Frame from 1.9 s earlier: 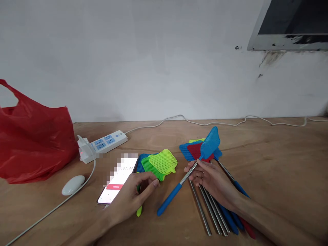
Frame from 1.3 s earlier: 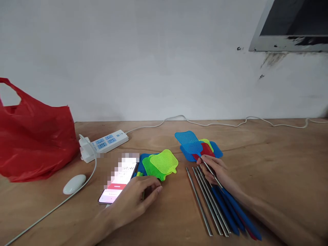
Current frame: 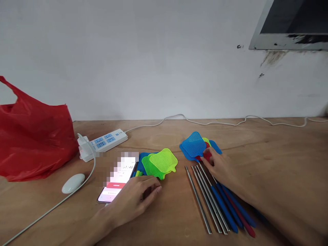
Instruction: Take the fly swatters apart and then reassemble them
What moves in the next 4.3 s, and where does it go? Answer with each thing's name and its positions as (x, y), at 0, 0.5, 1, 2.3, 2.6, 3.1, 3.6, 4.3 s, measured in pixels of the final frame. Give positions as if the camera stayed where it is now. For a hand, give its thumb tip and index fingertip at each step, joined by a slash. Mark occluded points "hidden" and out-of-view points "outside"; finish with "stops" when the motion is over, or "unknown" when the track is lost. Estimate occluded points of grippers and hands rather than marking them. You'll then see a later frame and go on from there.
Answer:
lime green handle grip: hidden hidden hidden (141, 199) (153, 200) (154, 210) (160, 204) (163, 192)
telescopic metal rod: (214, 199) (214, 199) (214, 200) (209, 190) (208, 192) (200, 181) (190, 167) (191, 170)
left hand: (159, 188)/(158, 196) (159, 188)/(158, 196) (159, 188)/(158, 196) (149, 176)/(139, 187) (156, 188)/(144, 198) (160, 209)/(146, 214) (155, 210)/(151, 211) (157, 200)/(158, 200)
right hand: (203, 156)/(204, 156) (202, 162)/(204, 165) (203, 177)/(204, 180) (202, 166)/(200, 157) (200, 166)/(198, 158) (199, 162)/(199, 150) (205, 149)/(202, 154) (209, 150)/(204, 156)

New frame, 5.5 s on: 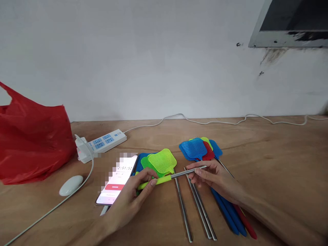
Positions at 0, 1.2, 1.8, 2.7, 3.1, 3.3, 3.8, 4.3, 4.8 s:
lime green handle grip: (155, 182) (231, 212) (245, 214) (244, 219) (242, 218) (243, 223) (246, 226) (168, 202) (152, 185)
telescopic metal rod: (188, 172) (214, 164) (205, 175) (199, 196) (200, 193) (200, 196) (202, 197) (190, 172) (175, 169)
lime green swatter head: (163, 161) (162, 173) (162, 175) (162, 172) (159, 170) (159, 172) (163, 171) (212, 144) (203, 152)
left hand: (156, 179)/(157, 182) (160, 188)/(161, 172) (162, 190)/(156, 175) (162, 186)/(155, 166) (151, 168)/(152, 157) (153, 171)/(155, 156) (153, 173)/(156, 154) (157, 177)/(160, 185) (158, 183)/(159, 189)
right hand: (195, 170)/(188, 167) (208, 147)/(208, 160) (194, 161)/(190, 165) (186, 191)/(184, 192) (185, 188)/(186, 187) (184, 192)/(186, 191) (184, 190)/(187, 190) (199, 160)/(193, 163) (211, 155)/(206, 150)

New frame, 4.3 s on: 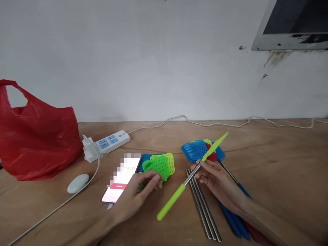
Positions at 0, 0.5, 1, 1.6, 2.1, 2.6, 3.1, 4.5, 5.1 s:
lime green handle grip: (171, 202) (156, 185) (154, 185) (154, 191) (151, 193) (148, 195) (162, 200) (228, 225) (229, 226)
telescopic metal rod: (193, 174) (178, 171) (178, 173) (179, 181) (183, 178) (184, 183) (183, 191) (209, 186) hidden
lime green swatter head: (215, 146) (205, 154) (204, 162) (213, 160) (233, 155) (235, 160) (219, 170) (195, 155) (195, 156)
left hand: (160, 177)/(163, 186) (161, 184)/(162, 190) (163, 184)/(159, 191) (167, 191)/(166, 191) (160, 191)/(158, 196) (156, 196)/(152, 201) (169, 202)/(166, 206) (165, 184)/(166, 189) (153, 169)/(150, 175)
right hand: (202, 162)/(196, 164) (214, 157)/(208, 152) (195, 170)/(188, 161) (190, 179)/(190, 179) (210, 169)/(205, 172) (216, 171)/(213, 177) (197, 184)/(197, 189) (206, 176)/(204, 184) (192, 182)/(201, 186)

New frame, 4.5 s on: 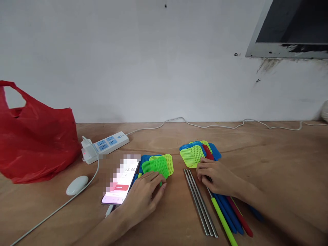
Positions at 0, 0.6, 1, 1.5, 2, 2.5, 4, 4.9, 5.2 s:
green handle grip: hidden hidden hidden hidden (157, 214) (164, 199) (185, 195) (218, 199) (219, 200)
telescopic metal rod: (195, 202) (195, 202) (195, 202) (196, 200) (198, 199) (196, 184) (200, 163) (198, 162) (197, 165)
green swatter head: (156, 167) (156, 167) (156, 167) (156, 167) (156, 167) (156, 167) (156, 167) (162, 176) (163, 176)
lime green swatter head: (169, 163) (169, 163) (169, 163) (169, 163) (169, 163) (169, 163) (169, 163) (174, 171) (176, 175)
left hand: (164, 184)/(165, 190) (152, 170)/(149, 176) (156, 178)/(148, 190) (158, 181)/(150, 192) (166, 206)/(157, 217) (168, 203)/(163, 203) (166, 189)/(166, 192) (165, 189)/(160, 171) (165, 190)/(159, 170)
right hand: (203, 177)/(202, 184) (190, 182)/(199, 185) (190, 193)/(196, 192) (189, 189)/(197, 192) (193, 188)/(198, 192) (194, 174)/(200, 180) (196, 166)/(192, 171) (197, 160)/(194, 171) (196, 161)/(191, 172)

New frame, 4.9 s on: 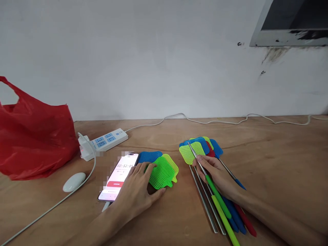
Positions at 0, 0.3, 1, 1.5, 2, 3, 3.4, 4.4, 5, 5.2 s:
green handle grip: (218, 196) (219, 197) (226, 202) (233, 205) (233, 213) (229, 210) (231, 212) (230, 219) (232, 217) (188, 213)
telescopic metal rod: (197, 158) (196, 161) (190, 172) (191, 186) (190, 186) (190, 181) (191, 186) (189, 191) (194, 178) (195, 173)
green swatter head: (160, 173) (161, 173) (161, 168) (159, 167) (159, 167) (160, 158) (155, 163) (154, 166) (166, 150) (202, 140)
lime green swatter head: (172, 167) (163, 169) stops
left hand: (163, 186)/(158, 168) (163, 187)/(157, 167) (165, 180)/(157, 160) (163, 178)/(155, 160) (163, 177)/(156, 163) (158, 170)/(151, 148) (151, 162)/(151, 150) (149, 164)/(148, 152) (145, 158)/(142, 146) (146, 159)/(149, 161)
right hand: (197, 156)/(193, 167) (195, 157)/(191, 169) (189, 176)/(184, 168) (191, 194)/(183, 183) (188, 190)/(185, 182) (185, 182)/(184, 176) (187, 190)/(183, 183) (183, 193)/(175, 187) (188, 175)/(187, 176) (195, 161)/(191, 167)

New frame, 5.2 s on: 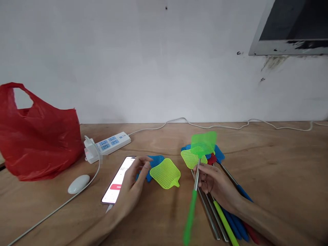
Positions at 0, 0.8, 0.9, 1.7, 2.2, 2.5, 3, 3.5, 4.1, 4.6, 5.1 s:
green handle grip: (190, 217) (158, 184) (157, 183) (156, 191) (148, 194) (142, 196) (133, 200) (128, 199) (151, 201) (149, 193) (167, 201)
telescopic metal rod: (197, 177) (181, 171) (179, 171) (178, 184) (181, 184) (179, 187) (176, 190) (174, 191) (175, 195) (170, 179) (181, 179)
green swatter head: (203, 144) (211, 157) (206, 157) (210, 164) (221, 164) (228, 164) (226, 176) (239, 181) (214, 187) (204, 158) (202, 148)
left hand: (150, 162)/(152, 164) (166, 182)/(163, 192) (165, 180)/(161, 189) (163, 190)/(160, 193) (163, 192)/(161, 197) (153, 197)/(147, 208) (135, 203)/(140, 200) (132, 203)/(132, 206) (158, 202)/(155, 210) (160, 190)/(156, 204) (172, 196)/(168, 217)
right hand: (197, 165)/(193, 171) (220, 158)/(215, 154) (221, 156)/(216, 148) (189, 183)/(189, 182) (197, 179)/(199, 183) (206, 177)/(207, 181) (211, 181)/(206, 169) (222, 169)/(217, 169) (199, 179)/(196, 174) (214, 151)/(194, 161) (190, 164)/(185, 169)

